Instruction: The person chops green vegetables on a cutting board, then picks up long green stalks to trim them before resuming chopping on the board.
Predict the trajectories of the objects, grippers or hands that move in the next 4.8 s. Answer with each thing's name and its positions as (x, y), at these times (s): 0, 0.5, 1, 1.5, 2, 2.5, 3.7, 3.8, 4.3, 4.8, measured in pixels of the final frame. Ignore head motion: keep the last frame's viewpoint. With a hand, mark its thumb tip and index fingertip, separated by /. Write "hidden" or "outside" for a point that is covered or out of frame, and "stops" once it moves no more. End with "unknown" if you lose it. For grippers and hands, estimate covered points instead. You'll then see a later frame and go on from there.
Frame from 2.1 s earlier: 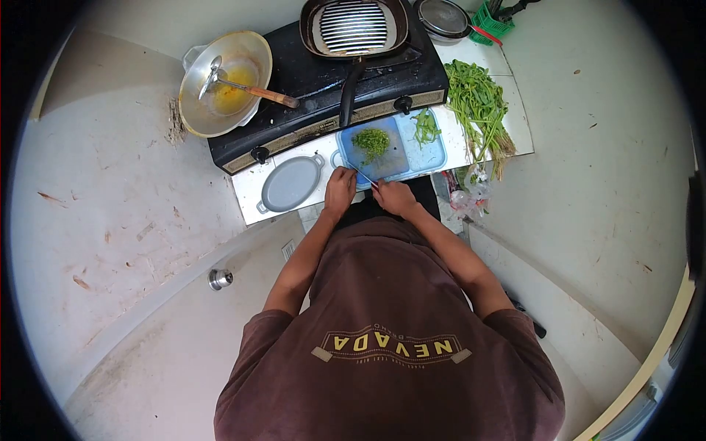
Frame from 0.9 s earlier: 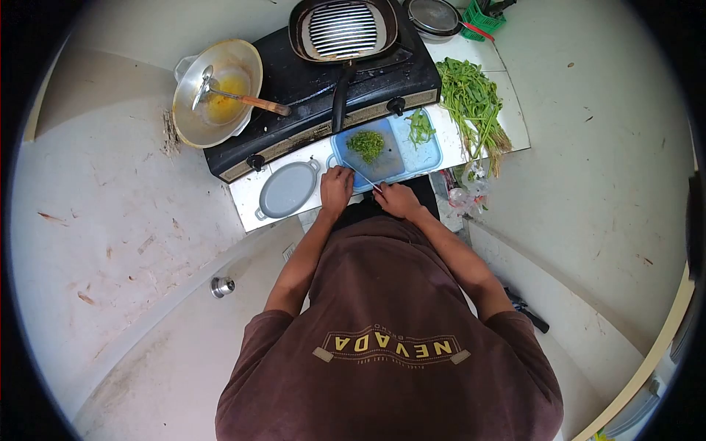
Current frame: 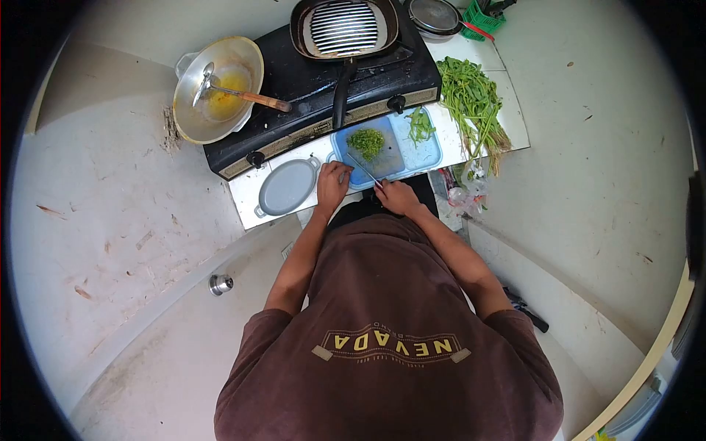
red-handled kitchen knife: (371, 175) (367, 179) (369, 176) (363, 177) (366, 180) (363, 178) (366, 180) (365, 182) (378, 164) (391, 168)
left hand: (348, 173)/(351, 169) (349, 172)/(342, 166) (351, 172)/(339, 166) (350, 171)/(339, 165) (350, 172)/(339, 166) (350, 171)/(338, 166) (349, 173)/(337, 172) (348, 173)/(337, 172) (358, 166)/(358, 154) (360, 162)/(362, 147)
right hand: (376, 189)/(384, 189) (373, 193)/(383, 192) (376, 190)/(386, 188) (371, 190)/(381, 188) (373, 192)/(383, 191) (371, 191)/(381, 189) (372, 192)/(383, 189) (372, 193)/(382, 190) (386, 176)/(394, 174) (400, 178)/(407, 176)

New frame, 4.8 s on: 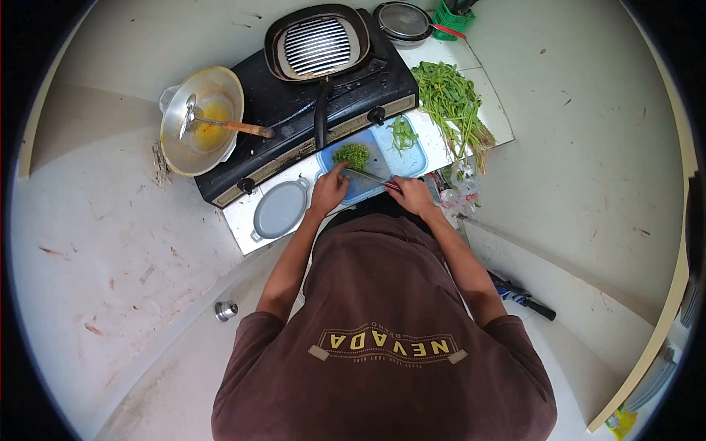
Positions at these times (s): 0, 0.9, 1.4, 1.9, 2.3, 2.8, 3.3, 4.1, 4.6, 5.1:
red-handled kitchen knife: (378, 180) (435, 193) (435, 189) (434, 134) (424, 120) (426, 118) (422, 120) (428, 118) (438, 113) (449, 108)
left hand: (347, 178)/(347, 163) (399, 140)/(404, 136) (399, 140)/(402, 136) (402, 144)/(403, 138) (401, 144)/(401, 138) (400, 142)/(401, 137) (401, 143)/(402, 130) (393, 140)/(395, 130) (405, 139)/(406, 136) (403, 141)/(405, 126)
right hand: (388, 189)/(395, 186) (436, 203)/(439, 207) (436, 201)/(439, 204) (421, 155)/(429, 160) (411, 142)/(417, 139) (412, 140)/(417, 139) (411, 142)/(417, 140) (420, 138)/(423, 135) (424, 135)/(430, 132) (431, 131)/(438, 131)

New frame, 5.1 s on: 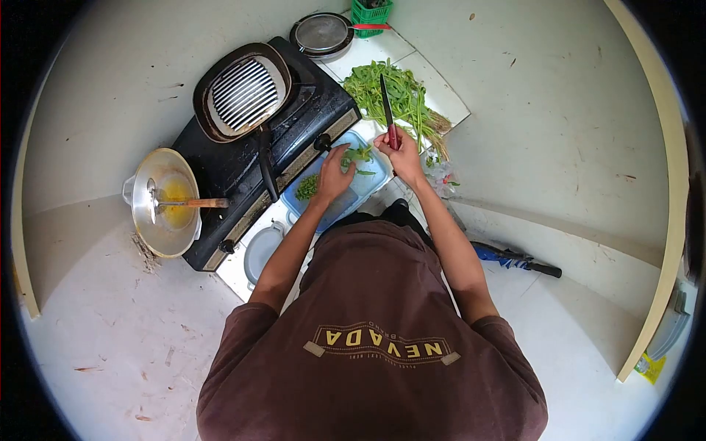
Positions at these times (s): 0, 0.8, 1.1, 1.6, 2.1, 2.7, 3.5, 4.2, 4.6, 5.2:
red-handled kitchen knife: (388, 115) (374, 118) (370, 120) (364, 132) (352, 131) (352, 136) (352, 138) (338, 210) stops
leafy green stalk: (362, 152) (364, 161) (365, 160) (364, 164) (355, 171) (335, 156) (318, 166) (313, 219) stops
left hand: (354, 161)/(351, 145) (366, 159)/(367, 153) (364, 162)/(367, 161) (364, 167)/(365, 166) (356, 173)/(357, 172) (323, 150)/(325, 144) (311, 161)/(313, 156) (312, 221)/(313, 217) stops
right hand: (377, 144)/(384, 142) (372, 152)/(376, 147) (368, 153)/(375, 149) (366, 163)/(370, 156) (356, 163)/(359, 157) (351, 171)/(353, 155) (368, 162)/(365, 154) (354, 218)/(360, 212) (346, 218)/(353, 208) (344, 216)/(352, 208)

